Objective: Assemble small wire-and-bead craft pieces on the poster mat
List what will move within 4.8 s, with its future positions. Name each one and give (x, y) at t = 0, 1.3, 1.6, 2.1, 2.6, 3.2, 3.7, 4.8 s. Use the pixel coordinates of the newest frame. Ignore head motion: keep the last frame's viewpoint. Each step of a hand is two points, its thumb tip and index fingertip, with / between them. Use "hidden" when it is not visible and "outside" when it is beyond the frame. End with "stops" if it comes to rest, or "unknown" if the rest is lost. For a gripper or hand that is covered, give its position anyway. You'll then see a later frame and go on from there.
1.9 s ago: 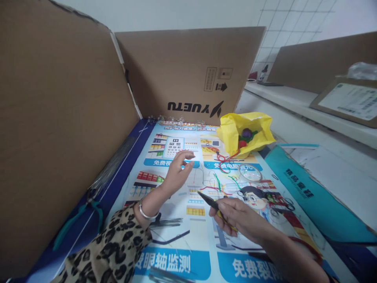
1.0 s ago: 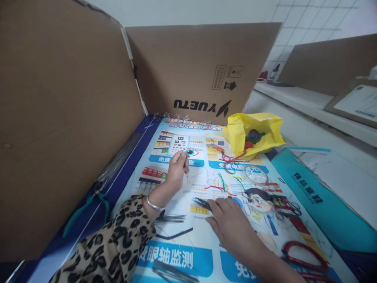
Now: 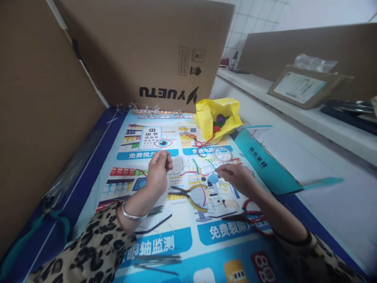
thin silver wire piece: (173, 161) (183, 174) (182, 176) (182, 180) stops
left hand: (167, 151)/(169, 154) (177, 170)/(178, 174) (179, 176)/(179, 182) (181, 179)/(180, 187) (182, 180)/(182, 189) (181, 180)/(183, 187) (180, 179)/(185, 181) (183, 178)/(180, 186)
right hand: (221, 171)/(219, 176) (193, 174)/(193, 173) (189, 181)/(184, 180) (189, 183)/(188, 184) (189, 183)/(189, 187) (187, 184)/(189, 187) (188, 181)/(191, 187) (186, 185)/(187, 189)

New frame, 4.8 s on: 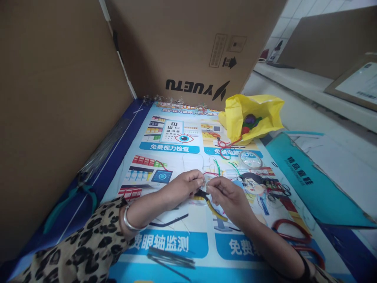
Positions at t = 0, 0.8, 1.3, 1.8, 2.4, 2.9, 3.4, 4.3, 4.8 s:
left hand: (207, 179)/(202, 187) (203, 177)/(201, 176) (205, 180)/(202, 182) (207, 181)/(204, 184) (211, 189)/(206, 192) (210, 191)/(208, 195) (204, 185)/(201, 186) (200, 184)/(207, 189) (199, 184)/(204, 192)
right hand: (209, 187)/(209, 191) (215, 181)/(213, 182) (213, 184)/(212, 186) (214, 182)/(212, 184) (216, 184)/(213, 189) (211, 187)/(208, 187) (214, 183)/(210, 184) (212, 187)/(204, 184) (212, 189)/(203, 184)

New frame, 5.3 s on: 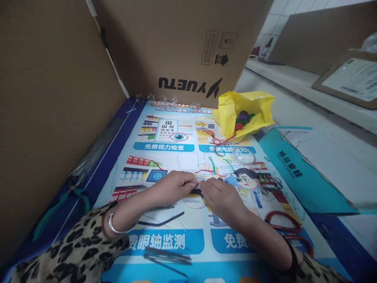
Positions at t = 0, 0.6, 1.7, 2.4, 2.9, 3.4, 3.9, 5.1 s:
yellow-handled needle-nose pliers: (201, 193) (201, 193) (201, 193) (197, 193) (205, 201) (199, 206) (203, 191) (204, 188)
thin silver wire piece: (199, 183) (198, 184) (197, 185) (190, 166) (184, 156) (182, 155) (188, 165) (190, 169)
left hand: (193, 184)/(197, 192) (195, 184)/(196, 192) (192, 184)/(190, 192) (184, 167)/(184, 173) (178, 158)/(180, 162) (174, 158)/(177, 161) (178, 166)/(182, 167) (187, 177)/(187, 182)
right hand: (205, 188)/(200, 187) (206, 189)/(201, 188) (202, 188)/(200, 187) (205, 196)/(200, 193) (209, 202)/(199, 189) (196, 201)/(190, 196) (201, 190)/(196, 189) (198, 187)/(198, 191)

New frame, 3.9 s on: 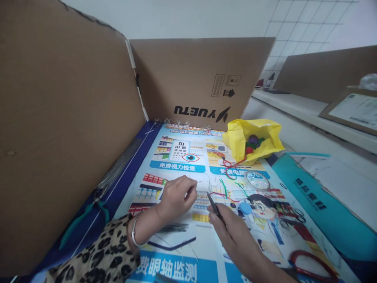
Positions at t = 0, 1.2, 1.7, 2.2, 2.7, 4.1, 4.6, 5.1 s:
yellow-handled needle-nose pliers: (217, 212) (217, 210) (220, 212) (221, 209) (222, 207) (222, 204) (232, 196) (224, 203)
thin silver wire piece: (201, 186) (203, 191) (206, 194) (207, 193) (208, 193) (206, 193) (207, 195) (210, 202)
left hand: (192, 187)/(196, 188) (200, 199)/(200, 204) (203, 201)/(203, 206) (206, 197)/(208, 201) (208, 196)/(208, 202) (206, 192)/(205, 197) (201, 186)/(201, 191) (206, 200)/(207, 203)
right hand: (213, 213)/(208, 212) (211, 210)/(211, 215) (213, 211)/(212, 214) (215, 209)/(215, 214) (217, 209)/(216, 211) (219, 207)/(216, 200) (227, 196)/(225, 191) (221, 205)/(216, 197)

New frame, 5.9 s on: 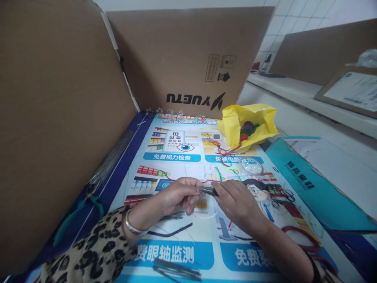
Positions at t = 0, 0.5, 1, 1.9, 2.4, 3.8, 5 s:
yellow-handled needle-nose pliers: (214, 192) (216, 191) (216, 193) (216, 191) (216, 190) (214, 202) (215, 192)
thin silver wire piece: (201, 194) (203, 191) (205, 194) (202, 189) (201, 187) (203, 206) (201, 185)
left hand: (202, 193)/(201, 195) (201, 190)/(201, 192) (203, 195)/(201, 197) (200, 185)/(199, 192) (198, 185)/(198, 190) (200, 204)/(199, 206) (202, 185)/(198, 192)
right hand: (216, 196)/(211, 186) (215, 194)/(211, 186) (215, 196)/(210, 187) (214, 194)/(211, 185) (215, 193)/(211, 188) (217, 204)/(209, 196) (212, 194)/(208, 191)

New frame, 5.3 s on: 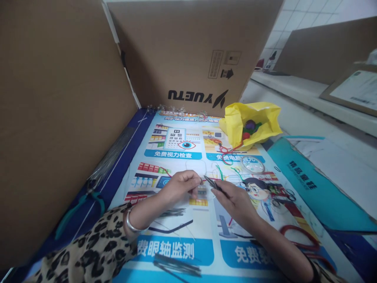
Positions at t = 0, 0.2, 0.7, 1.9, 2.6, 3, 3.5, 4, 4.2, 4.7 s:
yellow-handled needle-nose pliers: (217, 187) (217, 187) (207, 200) (210, 203) stops
thin silver wire piece: (203, 182) (202, 181) (196, 171) (200, 181) (203, 182) (204, 181) (204, 180) (200, 182) stops
left hand: (202, 180)/(199, 186) (201, 179)/(199, 185) (191, 171)/(194, 175) (194, 168)/(197, 178) (197, 175)/(198, 183) (198, 174)/(199, 182) (196, 173)/(195, 181) (193, 169)/(194, 175) (193, 169)/(195, 176) (195, 172)/(197, 177)
right hand: (214, 189)/(211, 187) (214, 189)/(210, 188) (206, 204)/(207, 201) (211, 181)/(207, 183) (210, 180)/(208, 187) (214, 178)/(211, 182) (212, 180)/(213, 187) (209, 183)/(205, 184) (210, 183)/(206, 185) (209, 184)/(207, 188)

